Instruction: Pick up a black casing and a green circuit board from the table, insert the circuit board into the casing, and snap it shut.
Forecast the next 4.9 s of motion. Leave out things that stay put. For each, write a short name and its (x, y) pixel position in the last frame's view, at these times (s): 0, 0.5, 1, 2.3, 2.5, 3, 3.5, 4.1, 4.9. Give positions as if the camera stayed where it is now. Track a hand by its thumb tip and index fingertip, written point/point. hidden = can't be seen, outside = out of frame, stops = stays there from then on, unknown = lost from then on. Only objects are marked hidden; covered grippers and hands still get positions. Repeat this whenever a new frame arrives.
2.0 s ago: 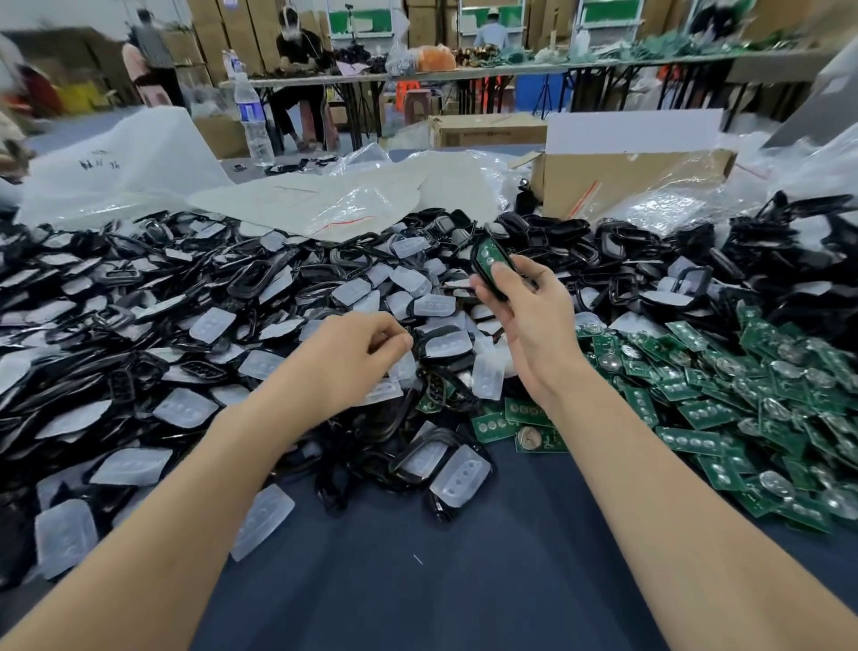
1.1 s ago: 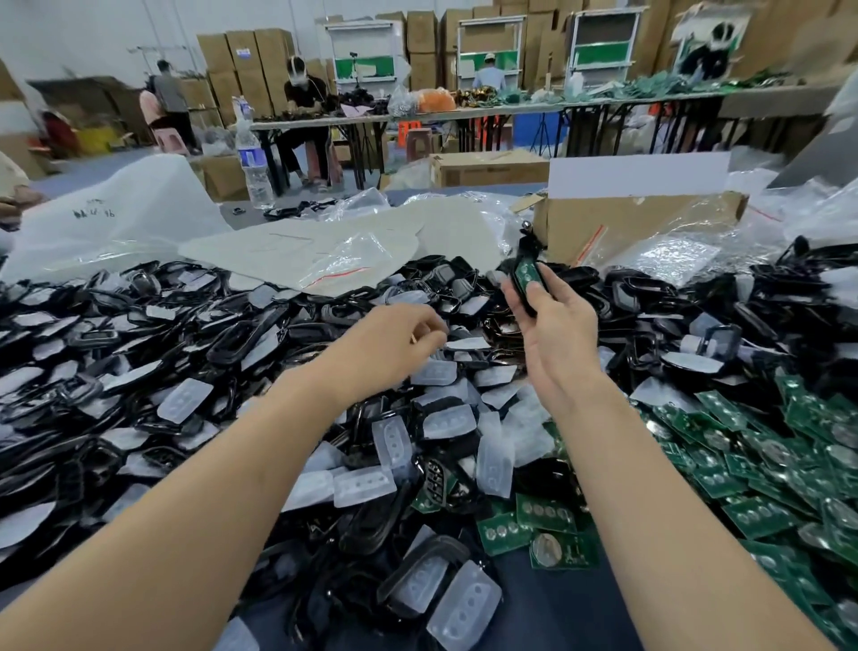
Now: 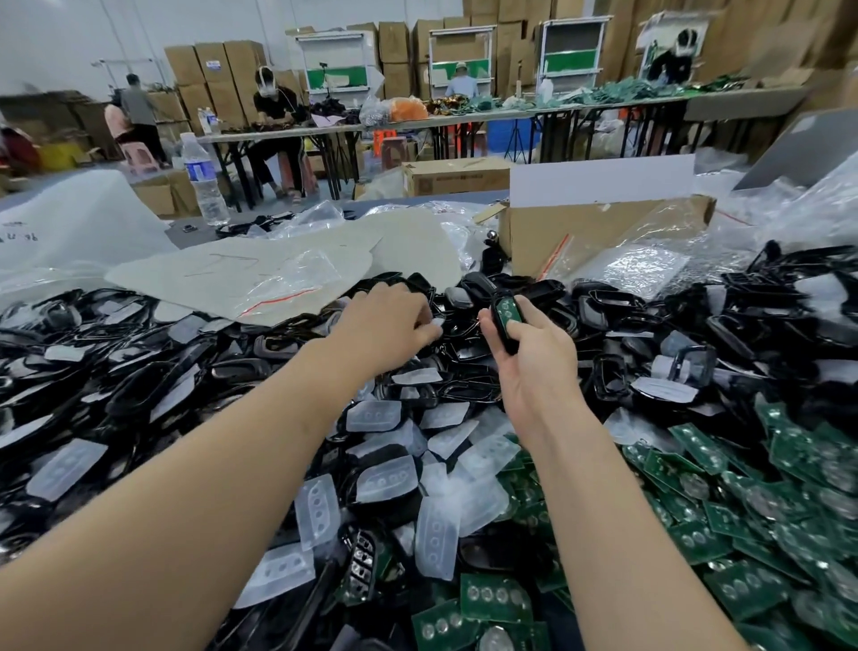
black casing half with green circuit board: (507, 321) (511, 325) (481, 342) (320, 437) (315, 442) (329, 441) (328, 442) (294, 381) outside
black casing half with translucent button pad: hidden hidden (437, 293) (287, 391) (286, 393) (301, 387) (303, 384) hidden hidden
left hand: (441, 322)/(426, 321) (438, 323)/(426, 316) (421, 299)/(405, 307) (271, 382)/(272, 386) (264, 387)/(268, 392) (267, 393)/(287, 377) (273, 392)/(284, 386) (186, 288)/(203, 302) outside
right hand: (504, 326)/(511, 297) (513, 320)/(509, 300) (474, 288)/(460, 336) (299, 375)/(273, 391) (296, 379)/(256, 394) (306, 368)/(287, 383) (316, 363)/(284, 387) (280, 365)/(269, 359) outside

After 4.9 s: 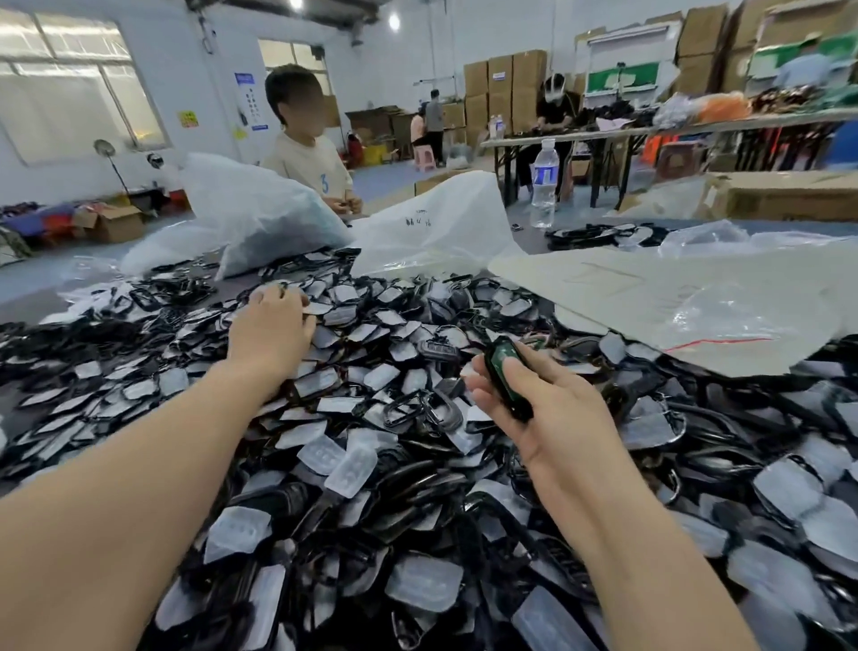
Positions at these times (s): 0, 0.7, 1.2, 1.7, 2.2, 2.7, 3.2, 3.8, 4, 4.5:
black casing half with green circuit board: (508, 377) (538, 378) (689, 470) outside outside outside outside outside outside outside
left hand: (308, 314)/(295, 303) (290, 320)/(296, 315) (655, 392)/(649, 378) outside outside outside outside outside outside outside
right hand: (501, 358)/(488, 344) (528, 359)/(515, 348) (685, 373)/(636, 406) outside outside outside outside outside outside outside

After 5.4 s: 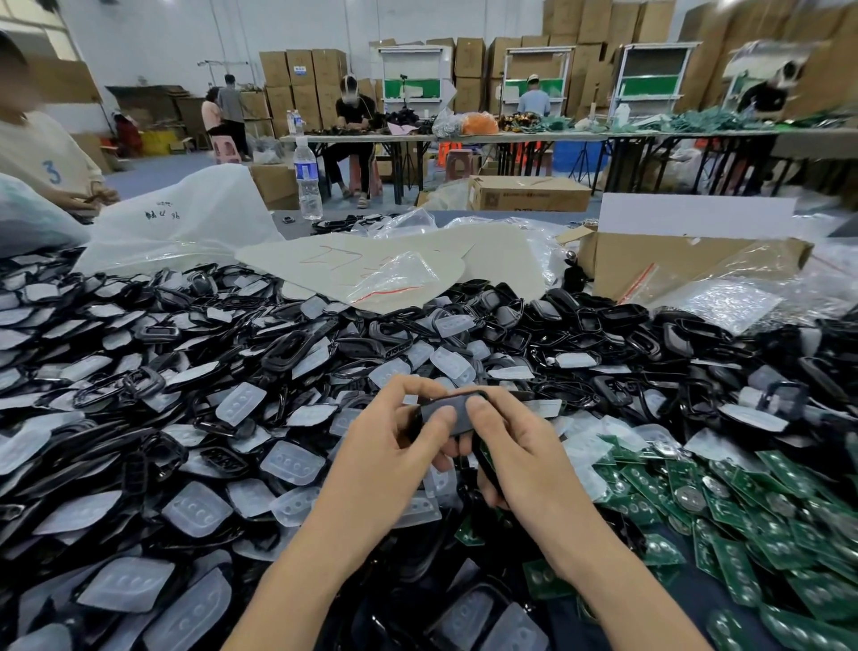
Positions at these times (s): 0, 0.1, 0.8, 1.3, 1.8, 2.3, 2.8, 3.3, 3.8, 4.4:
black casing half with green circuit board: (485, 463) (488, 466) (489, 401) (519, 390) (492, 411) (494, 408) (484, 419) (470, 418) (477, 406) (467, 412)
black casing half with translucent button pad: (449, 413) (447, 409) (413, 381) (415, 390) (414, 388) (436, 393) (446, 404) (448, 406) (470, 402) (463, 408)
left hand: (448, 409)/(450, 401) (442, 403)/(444, 396) (418, 386)/(411, 368) (420, 390)/(431, 374) (419, 391)/(430, 406) (438, 399)/(436, 356) (445, 415)/(439, 364) (448, 421)/(446, 363) (460, 435)/(481, 365) (467, 417)/(466, 397)
right hand: (470, 395)/(440, 404) (473, 388)/(445, 391) (477, 397)/(469, 370) (504, 381)/(491, 390) (474, 395)/(457, 390) (480, 404)/(464, 386) (469, 419)/(455, 422) (461, 417)/(441, 431) (454, 404)/(436, 407) (476, 392)/(452, 394)

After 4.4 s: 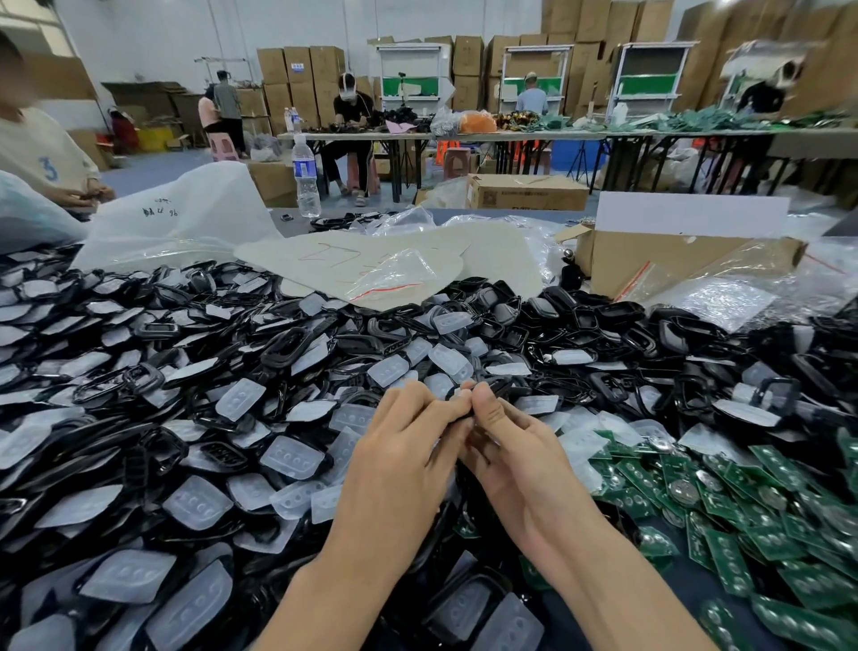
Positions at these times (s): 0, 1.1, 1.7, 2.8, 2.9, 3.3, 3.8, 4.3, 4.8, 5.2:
black casing half with green circuit board: (465, 407) (473, 399) (481, 390) (472, 399) (471, 399) (469, 401) (463, 401) (458, 405) (471, 419) (479, 406)
black casing half with translucent button pad: (461, 403) (470, 394) (479, 384) (470, 393) (469, 394) (468, 395) (462, 396) (456, 400) (467, 417) (476, 401)
left hand: (465, 412)/(464, 392) (463, 411)/(459, 403) (447, 389)/(476, 412) (451, 397)/(449, 392) (451, 399)/(449, 389) (459, 401)/(457, 387) (441, 400)/(455, 393) (455, 394)/(463, 380) (469, 413)/(488, 392) (466, 403)/(471, 384)
right hand: (474, 387)/(450, 390) (493, 383)/(462, 398) (474, 387)/(452, 368) (488, 388)/(476, 381) (488, 391)/(473, 384) (487, 389)/(474, 385) (460, 405)/(460, 390) (477, 389)/(454, 386) (478, 395)/(443, 387) (478, 390)/(469, 377)

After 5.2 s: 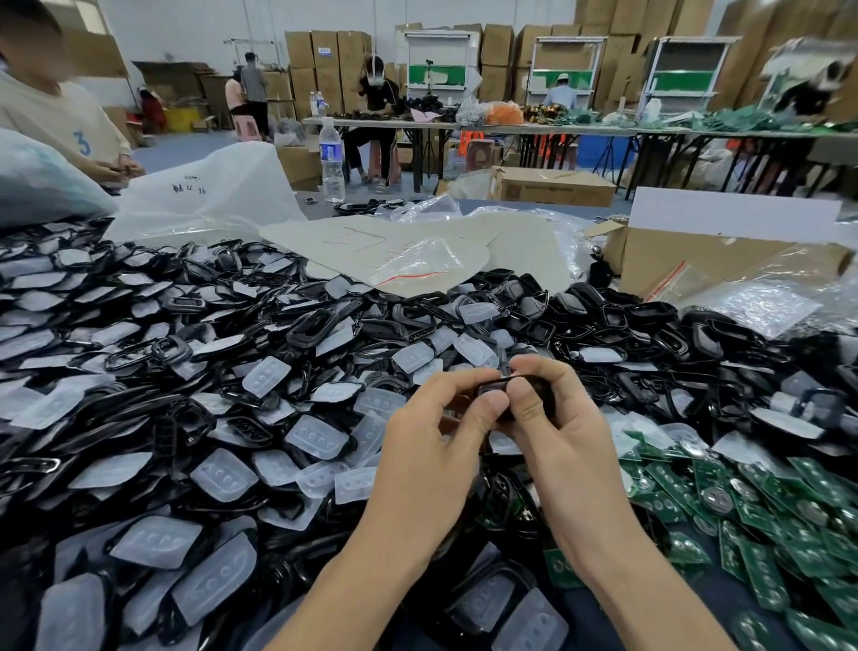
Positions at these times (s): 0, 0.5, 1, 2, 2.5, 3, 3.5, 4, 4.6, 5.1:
black casing half with green circuit board: (513, 397) (505, 399) (491, 386) (496, 390) (486, 388) (489, 393) (482, 384) (492, 391) (490, 393) (471, 386)
black casing half with translucent button pad: (511, 392) (503, 393) (491, 381) (496, 387) (486, 384) (488, 389) (480, 380) (491, 387) (489, 390) (467, 384)
left hand: (499, 393)/(506, 374) (470, 395)/(496, 378) (458, 382)/(481, 371) (489, 395)/(491, 362) (478, 393)/(490, 366) (480, 401)/(502, 371) (480, 389)/(490, 360) (497, 403)/(509, 367) (466, 401)/(498, 373) (456, 369)/(460, 358)
right hand: (515, 381)/(505, 366) (496, 393)/(499, 377) (514, 376)/(501, 356) (530, 381)/(499, 378) (517, 377)/(509, 365) (506, 386)/(514, 376) (527, 370)/(499, 365) (525, 371)/(475, 367) (515, 380)/(478, 370) (491, 392)/(464, 373)

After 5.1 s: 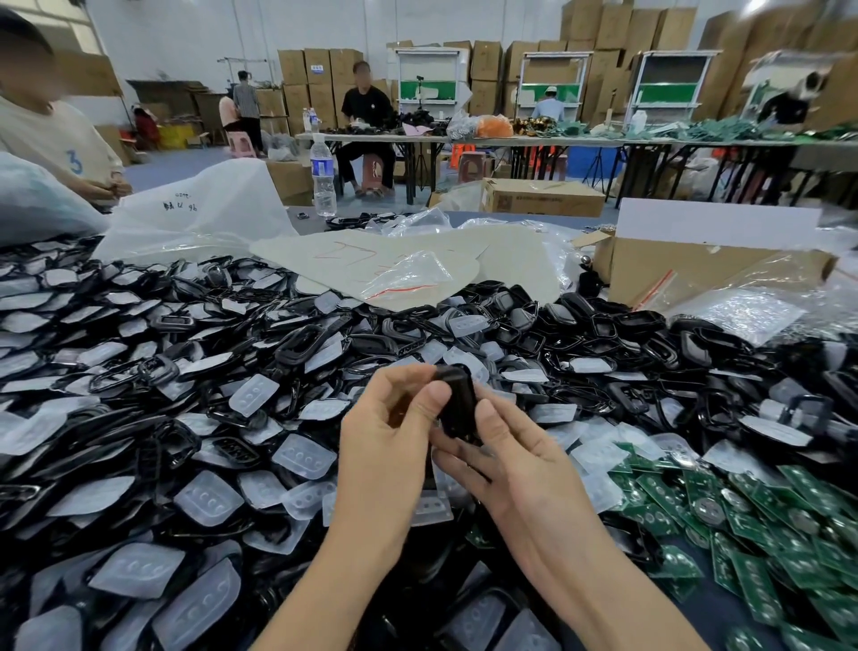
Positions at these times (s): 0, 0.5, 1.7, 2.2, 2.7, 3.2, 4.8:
black casing half with green circuit board: (457, 401) (483, 399) (479, 411) (480, 400) (478, 401) (481, 395) (673, 389)
black casing half with translucent button pad: (453, 400) (481, 395) (478, 408) (479, 396) (477, 396) (477, 395) (667, 388)
left hand: (442, 384)/(445, 373) (484, 408)/(494, 384) (463, 419)/(488, 407) (469, 414)/(476, 404) (465, 414)/(478, 399) (474, 393)/(483, 380) (668, 361)/(666, 373)
right hand: (477, 407)/(450, 389) (474, 413)/(471, 384) (497, 394)/(454, 382) (490, 400)/(492, 378) (492, 397)/(493, 380) (479, 407)/(482, 370) (698, 392)/(673, 385)

